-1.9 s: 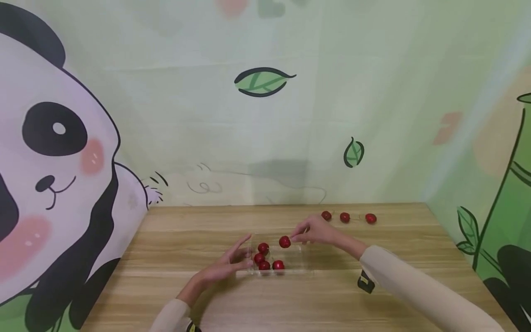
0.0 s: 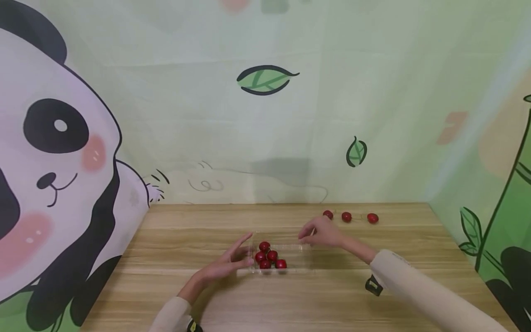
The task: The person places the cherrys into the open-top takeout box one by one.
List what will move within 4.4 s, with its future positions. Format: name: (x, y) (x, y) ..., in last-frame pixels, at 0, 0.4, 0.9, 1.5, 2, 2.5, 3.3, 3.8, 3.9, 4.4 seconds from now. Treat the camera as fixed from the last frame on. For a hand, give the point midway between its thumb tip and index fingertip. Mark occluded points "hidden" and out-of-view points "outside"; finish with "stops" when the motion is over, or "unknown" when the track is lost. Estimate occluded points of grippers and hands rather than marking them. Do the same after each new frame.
red cherry: (346, 217) (346, 217) (346, 217) (346, 217) (349, 223) (347, 225) (331, 227) (310, 227) (305, 229) (285, 238)
right hand: (295, 234) (326, 222) (343, 213) (344, 214) (346, 219) (343, 222) (331, 222) (312, 222) (307, 223) (287, 231)

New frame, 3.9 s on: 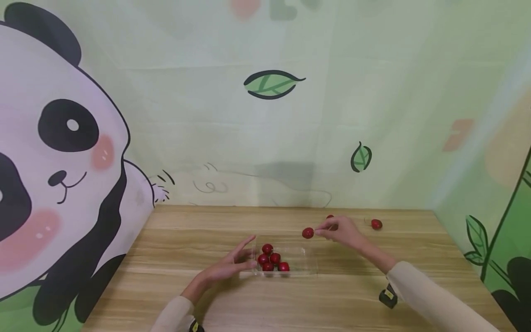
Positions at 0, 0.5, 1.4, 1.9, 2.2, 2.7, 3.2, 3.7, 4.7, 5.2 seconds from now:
red cherry: (308, 232) (288, 240) (282, 250) (298, 250) stops
red cherry: (330, 218) (330, 218) (330, 218) (330, 218) (330, 218) (330, 218) (330, 218) (331, 220) (331, 227) (327, 230)
right hand: (310, 227) (290, 235) (282, 242) (290, 233) (310, 225) (327, 216) (329, 213) (328, 216) (328, 225) (326, 229)

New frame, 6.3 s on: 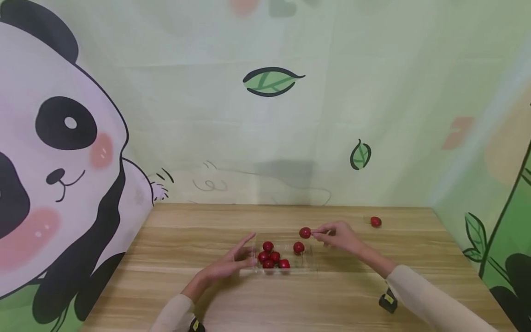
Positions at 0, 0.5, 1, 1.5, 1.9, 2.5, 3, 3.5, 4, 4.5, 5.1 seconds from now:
red cherry: (304, 232) (289, 238) (282, 244) (284, 249) (288, 248) stops
right hand: (307, 230) (293, 233) (284, 239) (283, 242) (286, 237) (311, 227) (342, 221) (353, 215) (351, 218) (352, 225) (364, 226)

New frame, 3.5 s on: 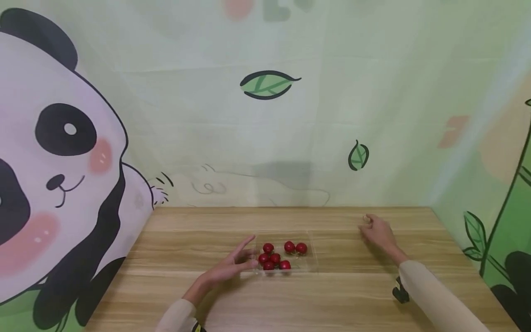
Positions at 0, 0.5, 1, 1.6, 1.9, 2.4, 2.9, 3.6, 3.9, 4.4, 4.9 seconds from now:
red cherry: hidden hidden (371, 221) (369, 225) (370, 225) (366, 225) (342, 226) (318, 231) (310, 237) (300, 249) (299, 261)
right hand: (352, 216) (351, 218) (352, 225) (363, 226) (366, 225) (363, 222) (344, 223) (321, 228) (313, 233) (300, 247) (297, 254)

